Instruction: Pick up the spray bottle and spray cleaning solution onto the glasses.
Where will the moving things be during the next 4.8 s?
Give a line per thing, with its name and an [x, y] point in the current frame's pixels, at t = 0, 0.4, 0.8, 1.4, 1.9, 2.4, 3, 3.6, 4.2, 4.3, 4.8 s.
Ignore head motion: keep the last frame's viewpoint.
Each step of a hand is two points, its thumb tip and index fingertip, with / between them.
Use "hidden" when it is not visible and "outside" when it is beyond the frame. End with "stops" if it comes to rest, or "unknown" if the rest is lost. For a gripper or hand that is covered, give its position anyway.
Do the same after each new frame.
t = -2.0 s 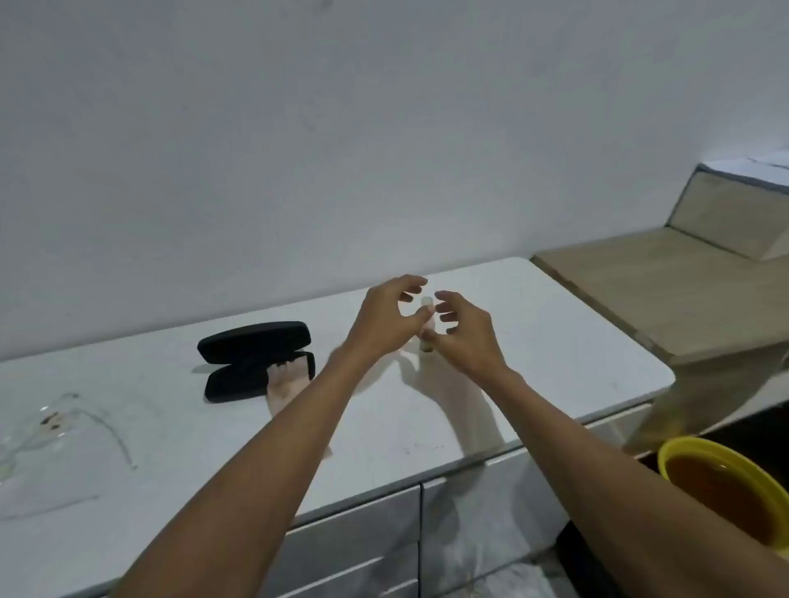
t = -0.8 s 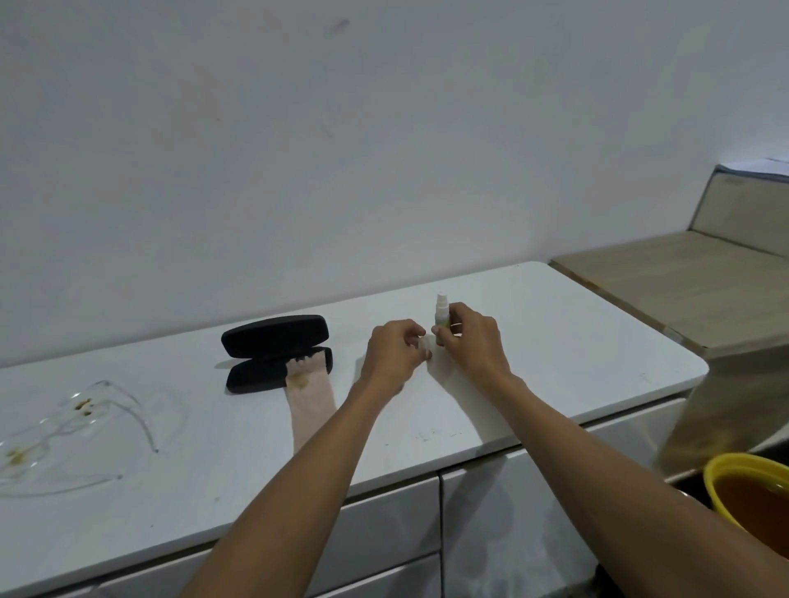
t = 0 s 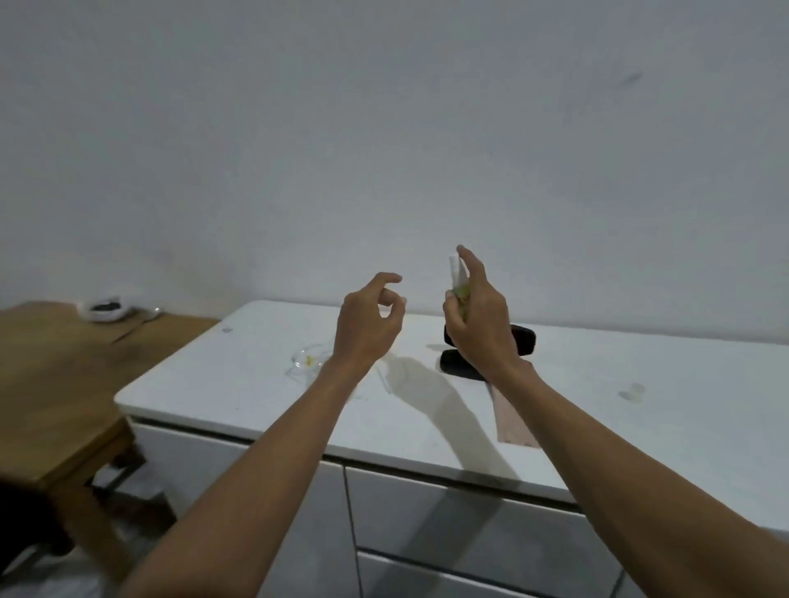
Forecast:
small spray bottle with green label: [460, 284] [370, 308] [371, 314] [430, 320] [378, 319] [373, 310] [359, 309] [347, 313] [380, 314] stops
clear-framed glasses: [311, 364] [311, 364] [311, 364] [321, 330] [338, 308] [340, 303] [338, 302] [342, 301] [333, 287] [337, 287] [340, 285]
left hand: [401, 300]/[401, 282] [273, 372]/[291, 344] [294, 375]/[303, 355] [285, 339]/[286, 333] [291, 317]/[291, 312] [293, 311]/[292, 306] [293, 309]/[291, 306] [296, 307]/[293, 303] [284, 297]/[279, 292] stops
right hand: [454, 293]/[459, 250] [370, 321]/[358, 284] [367, 315]/[356, 286] [423, 320]/[420, 293] [371, 319]/[367, 285] [373, 309]/[367, 277] [358, 308]/[353, 279] [346, 310]/[343, 287] [381, 298]/[373, 285] [377, 296]/[371, 279] [375, 294]/[368, 281]

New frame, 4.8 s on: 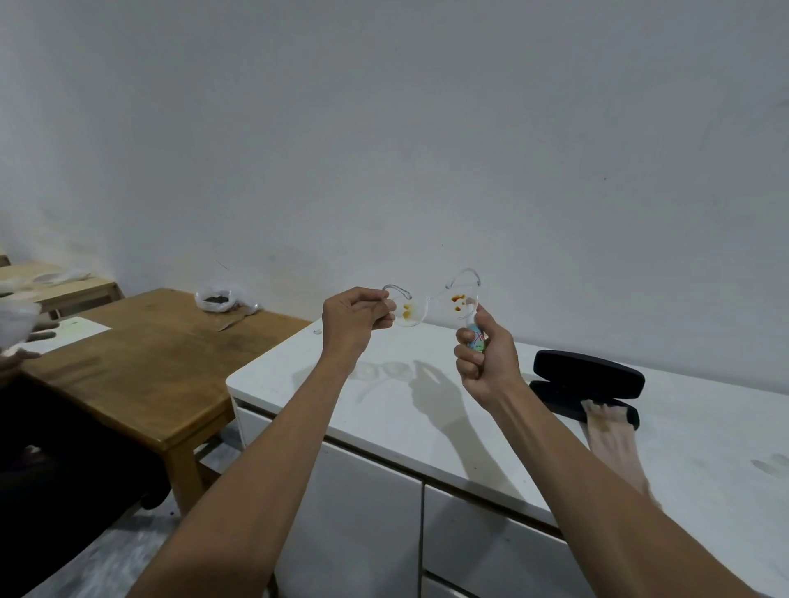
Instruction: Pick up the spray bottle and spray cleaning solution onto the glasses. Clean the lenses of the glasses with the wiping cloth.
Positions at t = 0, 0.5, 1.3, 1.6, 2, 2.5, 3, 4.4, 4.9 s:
small spray bottle with green label: [476, 332] [450, 332] [628, 324] [780, 370] outside outside stops
clear-framed glasses: [434, 302] [446, 294] [471, 315] [528, 324] [563, 338] [552, 338] [533, 339] [531, 339] [513, 344]
peach wiping cloth: [615, 446] [615, 446] [615, 446] [615, 446] [615, 446] [615, 446] [614, 447] [552, 344] [535, 373]
left hand: [391, 308]/[387, 302] [402, 300]/[398, 293] [429, 324]/[427, 317] [485, 329]/[482, 322] [517, 340]/[514, 333] [504, 339]/[502, 331] [486, 345]/[484, 337] [482, 337]/[479, 332] [462, 339]/[460, 334]
right hand: [473, 314]/[467, 301] [448, 313]/[442, 295] [608, 323]/[617, 311] [756, 361]/[775, 348] outside [768, 399]/outside [611, 478]/[596, 455] [557, 325]/[558, 329] [530, 346]/[532, 349]

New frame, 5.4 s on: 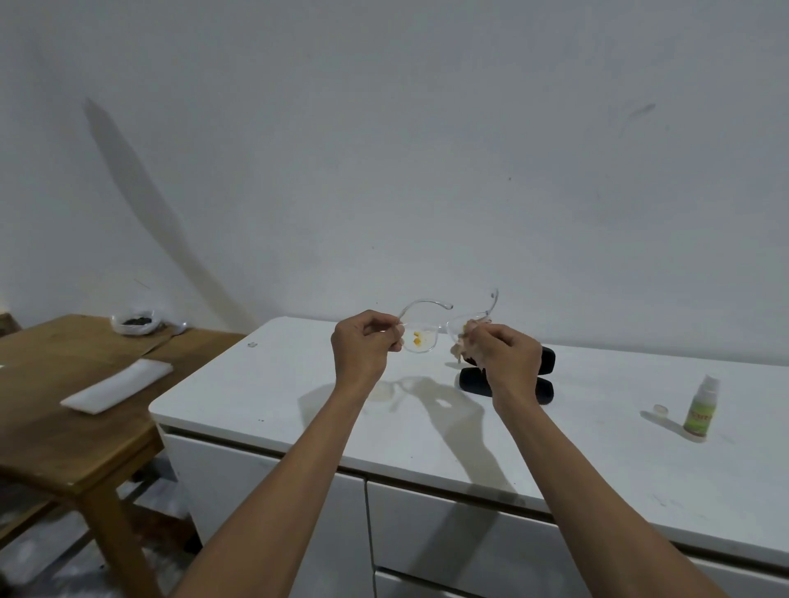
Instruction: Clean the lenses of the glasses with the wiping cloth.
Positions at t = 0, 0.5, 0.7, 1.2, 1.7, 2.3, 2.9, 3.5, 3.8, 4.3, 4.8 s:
clear-framed glasses: [444, 330] [451, 321] [440, 331] [455, 312] [445, 311] [451, 313] [458, 313] [457, 305] [459, 305] [442, 314] [446, 314]
peach wiping cloth: [467, 343] [458, 335] [457, 355] [470, 313] [453, 328] [473, 314] [465, 324] [473, 305] [484, 297] [457, 324] [418, 337]
left hand: [397, 333]/[397, 329] [405, 322]/[406, 318] [395, 328]/[394, 324] [408, 316]/[408, 314] [397, 309]/[398, 306] [401, 316]/[403, 314] [411, 320]/[410, 318] [408, 314]/[408, 314] [409, 312]/[408, 312] [397, 319]/[396, 318] [402, 321]/[401, 320]
right hand: [469, 328]/[467, 336] [463, 316]/[464, 318] [457, 338]/[459, 338] [481, 298]/[483, 300] [457, 314]/[455, 312] [478, 301]/[478, 299] [468, 305]/[469, 304] [480, 293]/[484, 288] [481, 287]/[484, 285] [464, 314]/[460, 319] [422, 328]/[417, 330]

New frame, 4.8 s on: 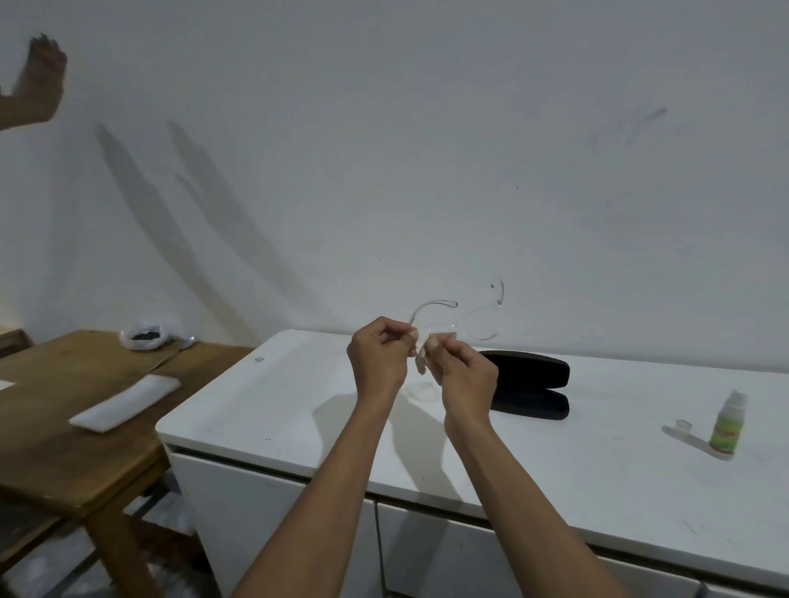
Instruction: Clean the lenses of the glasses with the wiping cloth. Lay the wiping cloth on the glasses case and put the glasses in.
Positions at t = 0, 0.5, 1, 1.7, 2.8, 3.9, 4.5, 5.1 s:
clear-framed glasses: [456, 329] [458, 330] [462, 309] [453, 309] [455, 297] [376, 336] [354, 382] [351, 387]
peach wiping cloth: [428, 353] [424, 349] [436, 324] [433, 333] [428, 323] [448, 352] [451, 360] [462, 352]
left hand: [410, 337]/[410, 336] [410, 339]/[411, 336] [418, 328]/[418, 326] [407, 323]/[405, 321] [410, 322]/[410, 321] [337, 345]/[337, 346] [311, 398]/[317, 393] [443, 354]/[426, 346]
right hand: [431, 344]/[426, 346] [425, 345]/[422, 350] [434, 319]/[436, 314] [436, 328]/[430, 329] [430, 314]/[428, 311] [452, 342]/[448, 349] [457, 347]/[455, 353] [466, 328]/[460, 336]

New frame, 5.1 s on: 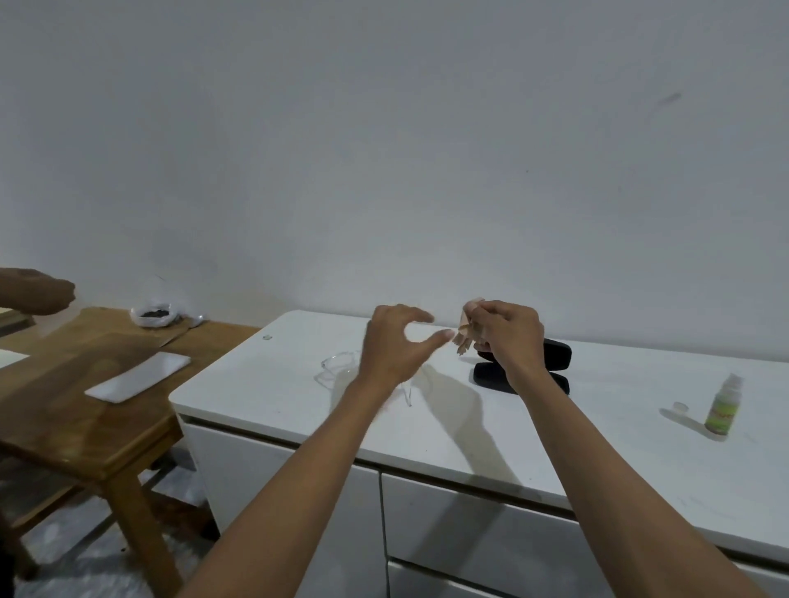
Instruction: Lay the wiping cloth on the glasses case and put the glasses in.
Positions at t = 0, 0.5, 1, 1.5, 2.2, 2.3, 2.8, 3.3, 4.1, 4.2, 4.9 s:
peach wiping cloth: [467, 330] [540, 349] [544, 349] [538, 355] [530, 444] [531, 446] [520, 440] [523, 437] [532, 441] stops
left hand: [449, 332]/[432, 324] [504, 307]/[504, 310] [501, 303]/[508, 301] [491, 307]/[497, 311] [495, 459]/[493, 460] [512, 440]/[494, 449] [490, 393]/[485, 397] [488, 387]/[487, 380] [523, 445]/[503, 418] [520, 448]/[501, 423] [515, 450]/[505, 414]
right hand: [473, 307]/[466, 314] [548, 305]/[544, 323] [564, 323]/[558, 336] [582, 325]/[575, 325] [554, 443]/[560, 460] [554, 420]/[561, 436] [551, 411]/[546, 409] [565, 395]/[561, 381] [572, 451]/[551, 419] [568, 449]/[552, 424] [578, 452]/[552, 419]

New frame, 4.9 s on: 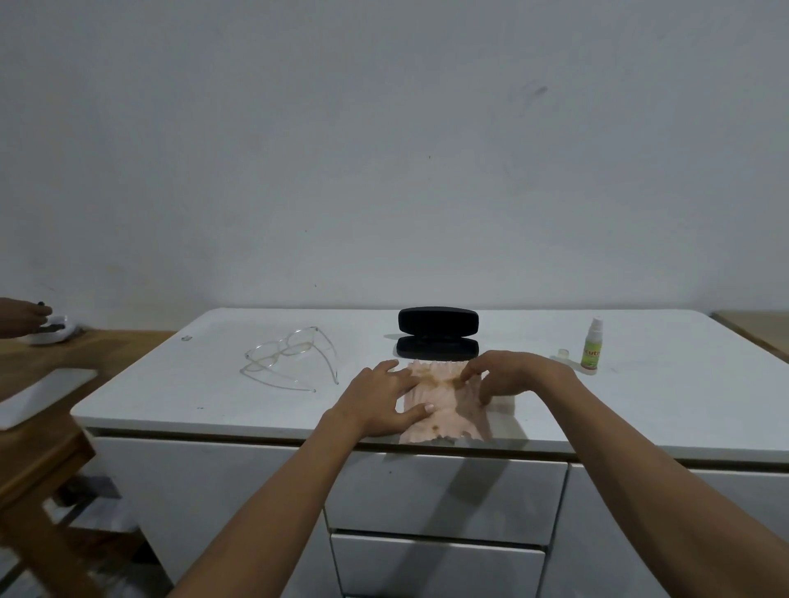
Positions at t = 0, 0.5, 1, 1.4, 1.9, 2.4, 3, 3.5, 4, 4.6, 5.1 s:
clear-framed glasses: [285, 353] [285, 353] [285, 353] [285, 353] [297, 330] [424, 357] [445, 392] stops
left hand: [430, 406]/[423, 378] [421, 400]/[406, 366] [272, 386]/[284, 362] [257, 385]/[263, 373] [262, 330]/[264, 321] [385, 339]/[386, 333] [404, 378]/[407, 369] [392, 371]/[403, 366] [402, 364]/[411, 361] [409, 369]/[412, 368] [396, 369]/[406, 366]
right hand: [482, 399]/[463, 377] [451, 390]/[437, 356] [350, 362]/[330, 348] [346, 359]/[327, 353] [349, 309]/[337, 309] [472, 311]/[458, 309] [494, 352]/[478, 346] [496, 356]/[488, 351] [472, 370]/[477, 367] [476, 362]/[477, 364] [490, 359]/[480, 367]

